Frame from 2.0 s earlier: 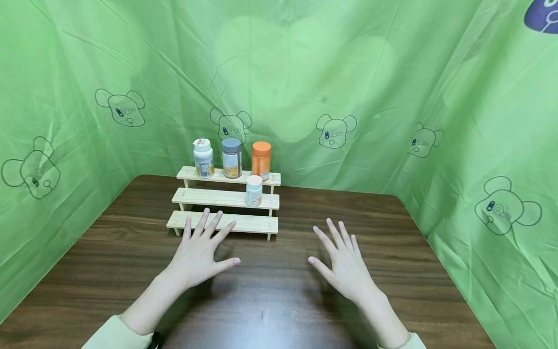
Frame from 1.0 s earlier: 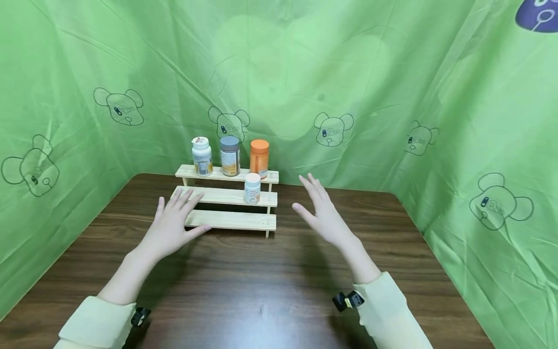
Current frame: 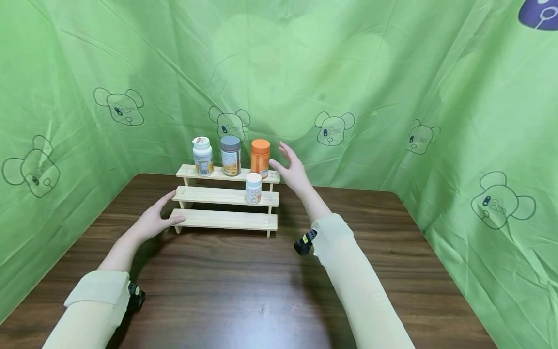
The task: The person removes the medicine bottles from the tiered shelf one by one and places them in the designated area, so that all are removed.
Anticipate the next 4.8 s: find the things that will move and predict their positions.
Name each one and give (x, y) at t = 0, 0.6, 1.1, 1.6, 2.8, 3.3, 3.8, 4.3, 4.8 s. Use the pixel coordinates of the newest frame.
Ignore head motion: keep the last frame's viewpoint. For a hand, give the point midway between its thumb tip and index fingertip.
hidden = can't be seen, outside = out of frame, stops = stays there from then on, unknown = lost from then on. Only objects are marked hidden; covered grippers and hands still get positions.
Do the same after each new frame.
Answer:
orange medicine bottle: (260, 158) (260, 158) (260, 157) (266, 157) (298, 162) (309, 176) (314, 188) (314, 193) (315, 192)
left hand: (175, 203) (173, 206) (172, 214) stops
right hand: (273, 150) (266, 146) (261, 148) (267, 148) (300, 154) (312, 168) (318, 182) (319, 187) (320, 186)

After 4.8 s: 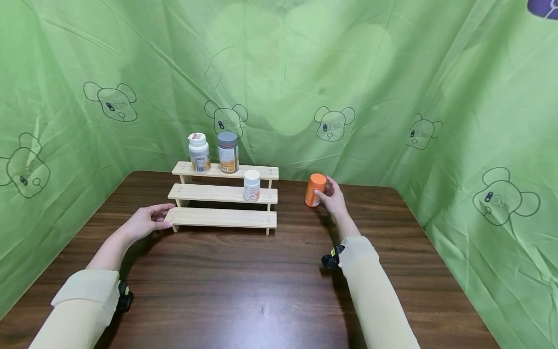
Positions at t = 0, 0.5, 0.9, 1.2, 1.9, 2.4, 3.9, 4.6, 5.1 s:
right hand: (320, 183) (325, 174) (321, 161) (313, 151) (287, 136) (263, 133) (234, 139) (228, 138) (227, 138)

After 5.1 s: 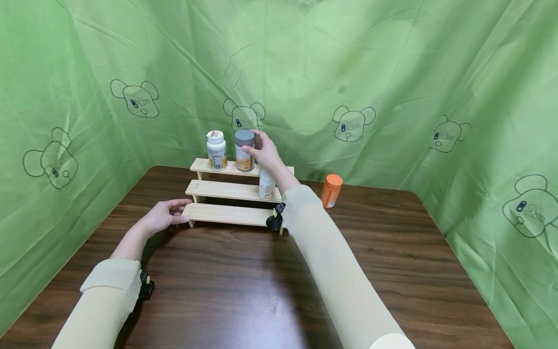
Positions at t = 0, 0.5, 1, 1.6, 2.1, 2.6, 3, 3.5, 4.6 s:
gray-lidded medicine jar: (245, 151) (247, 151) (253, 144) (268, 135) (286, 134) (312, 138) (334, 146) (355, 161) (365, 187)
right hand: (244, 137) (247, 136) (255, 129) (271, 119) (290, 117) (318, 122) (343, 131) (364, 149) (373, 179)

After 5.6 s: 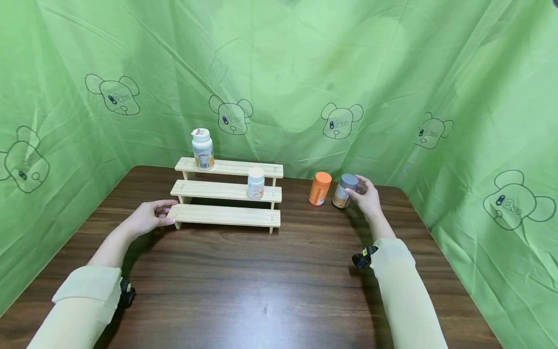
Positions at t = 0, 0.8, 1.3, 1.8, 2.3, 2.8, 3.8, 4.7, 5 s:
right hand: (352, 182) (353, 184) (356, 171) (338, 152) (310, 133) (275, 123) (220, 132) (210, 136) (208, 137)

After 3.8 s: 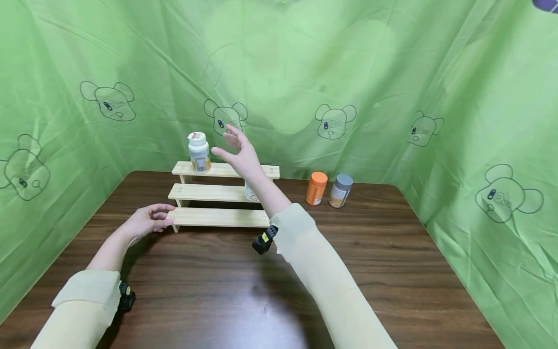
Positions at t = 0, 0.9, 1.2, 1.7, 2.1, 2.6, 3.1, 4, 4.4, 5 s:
large white medicine bottle: (200, 152) (200, 152) (200, 152) (200, 152) (201, 152) (206, 148) (216, 143) (249, 140) (272, 138) (301, 139)
right hand: (216, 135) (206, 140) (204, 140) (198, 142) (198, 145) (204, 141) (213, 136) (248, 132) (271, 132) (303, 134)

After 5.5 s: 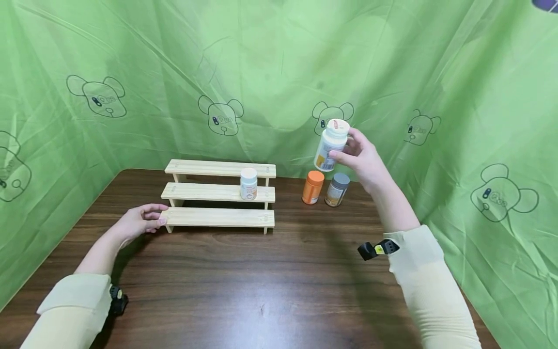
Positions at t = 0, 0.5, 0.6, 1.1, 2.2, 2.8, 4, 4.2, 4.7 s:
large white medicine bottle: (331, 145) (356, 153) (359, 157) (366, 171) (363, 191) (362, 194) stops
right hand: (333, 140) (358, 149) (361, 152) (368, 166) (367, 188) (365, 191) (371, 191) (373, 191) (365, 189)

